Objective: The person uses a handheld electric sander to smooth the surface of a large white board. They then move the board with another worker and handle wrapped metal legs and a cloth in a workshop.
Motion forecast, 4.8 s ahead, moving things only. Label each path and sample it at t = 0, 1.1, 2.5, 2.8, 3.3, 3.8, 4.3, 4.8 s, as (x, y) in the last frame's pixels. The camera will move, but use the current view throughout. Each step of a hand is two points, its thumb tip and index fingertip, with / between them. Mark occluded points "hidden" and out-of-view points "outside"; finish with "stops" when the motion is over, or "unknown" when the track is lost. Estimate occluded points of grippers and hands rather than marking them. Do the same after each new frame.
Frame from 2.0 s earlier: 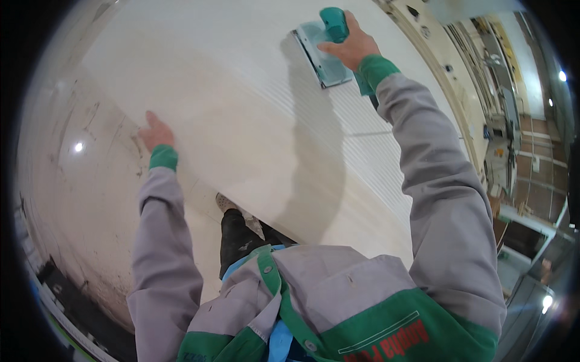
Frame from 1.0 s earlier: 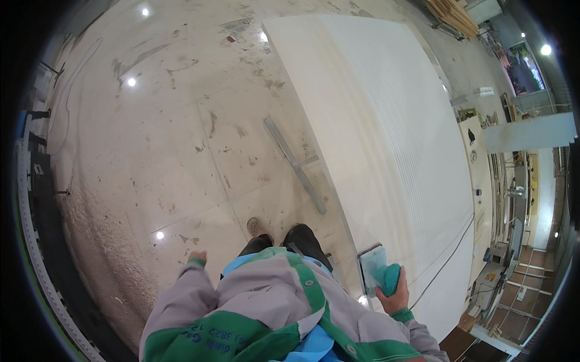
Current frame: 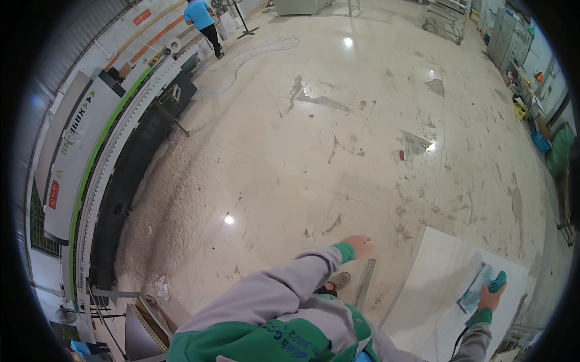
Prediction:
teal electric sander: (481, 288) (477, 268) hidden hidden hidden hidden hidden hidden
left hand: (372, 246)/(368, 240) (425, 131)/(422, 133) (417, 148)/(409, 149) (417, 148)/(410, 149) (391, 138)/(382, 139) (380, 100)/(364, 91) outside (415, 118)/(408, 116)
right hand: (487, 288)/(507, 282) (473, 268)/(493, 286) (506, 247)/(518, 260) (501, 252)/(514, 267) (512, 245)/(521, 256) (510, 233)/(520, 242) (511, 251)/(522, 260) (504, 257)/(515, 266)

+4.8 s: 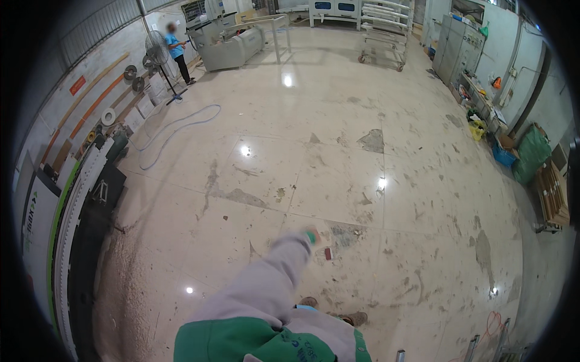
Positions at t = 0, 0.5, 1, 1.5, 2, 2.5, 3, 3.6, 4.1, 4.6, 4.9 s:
left hand: (323, 242)/(315, 236) (346, 271)/(339, 263) (348, 292)/(348, 283) outside/(458, 358) outside outside (453, 311)/(454, 307) (457, 347)/(451, 340) outside (476, 331)/(473, 323) (494, 315)/(495, 306)

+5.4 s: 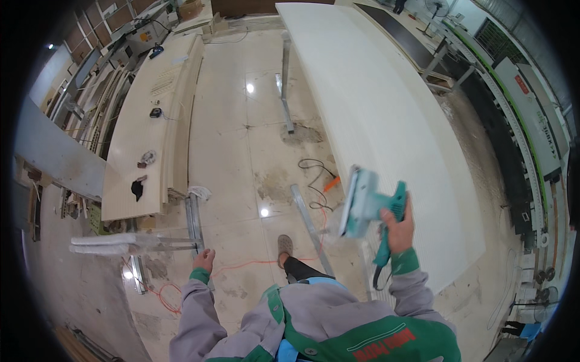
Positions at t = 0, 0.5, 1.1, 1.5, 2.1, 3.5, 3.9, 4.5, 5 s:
teal electric sander: (373, 206) (410, 164) (272, 114) (234, 87) (271, 93) (307, 88) stops
small white sandpaper sheet: hidden hidden hidden (282, 58) (282, 58) (282, 58) (282, 58) (244, 54) (238, 31)
left hand: (213, 250)/(209, 251) (207, 277)/(208, 274) (223, 64)/(224, 69) (233, 36)/(228, 45) (256, 43)/(254, 50) (204, 130)/(200, 135) (210, 112)/(207, 118) (227, 69)/(237, 77) (235, 39)/(238, 43)
right hand: (383, 211)/(407, 192) (388, 133)/(407, 119) (254, 71)/(269, 56) (234, 54)/(242, 45) (255, 59)/(261, 62) (297, 131)/(301, 135) (272, 70)/(285, 68) (249, 58)/(249, 60) (242, 33)/(243, 37)

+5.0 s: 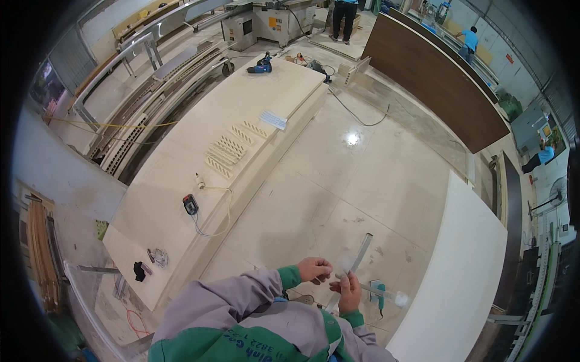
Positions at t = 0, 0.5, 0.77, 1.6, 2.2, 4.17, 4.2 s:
small white sandpaper sheet: (344, 266) (335, 261) (336, 270) (328, 283) (325, 282) hidden hidden
left hand: (331, 267)/(332, 271) (336, 260)/(336, 261) (335, 269)/(336, 270) (330, 271)/(328, 280) (326, 278)/(329, 276) (222, 285)/(222, 280) (224, 285)/(223, 280)
right hand: (345, 278)/(346, 268) (341, 279)/(353, 265) (343, 276)/(342, 269) (339, 280)/(337, 274) (335, 280)/(332, 273) (415, 319)/(423, 326) (415, 318)/(423, 325)

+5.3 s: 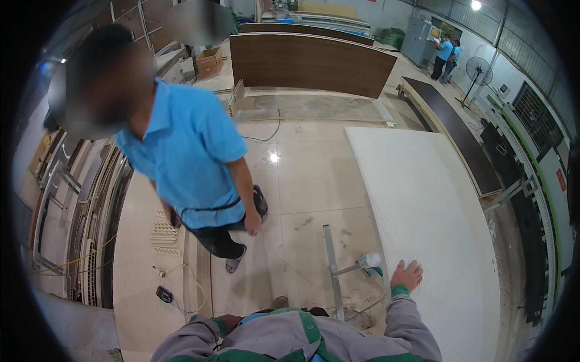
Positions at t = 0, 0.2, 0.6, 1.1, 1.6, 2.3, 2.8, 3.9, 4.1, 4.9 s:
left hand: (239, 329)/(243, 320) (240, 326)/(244, 320) (247, 317)/(249, 315) (263, 305)/(261, 303) (324, 286)/(322, 279) (322, 288)/(327, 276) (369, 290)/(378, 270) (389, 273)/(393, 239) (390, 271)/(392, 239) (396, 262)/(400, 225)
right hand: (403, 263)/(417, 262) (403, 263)/(417, 262) (401, 264)/(416, 263) (395, 265)/(409, 264) (396, 272)/(414, 267) (222, 337)/(217, 334) outside (257, 353)/(254, 354) (251, 350)/(248, 351) (240, 352)/(236, 351)

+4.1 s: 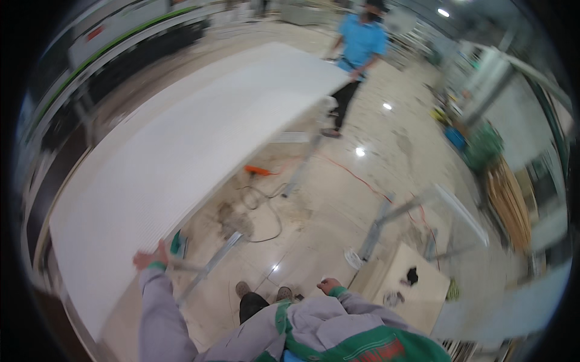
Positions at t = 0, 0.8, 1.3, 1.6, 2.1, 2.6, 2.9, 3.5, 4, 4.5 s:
left hand: (160, 241)/(137, 253) (153, 236)/(126, 249) (157, 239)/(129, 251) (158, 240)/(131, 251) unknown
right hand: (314, 285)/(319, 283) (324, 290)/(328, 291) (327, 294)/(331, 294) (329, 293)/(333, 293) (327, 290)/(331, 290) stops

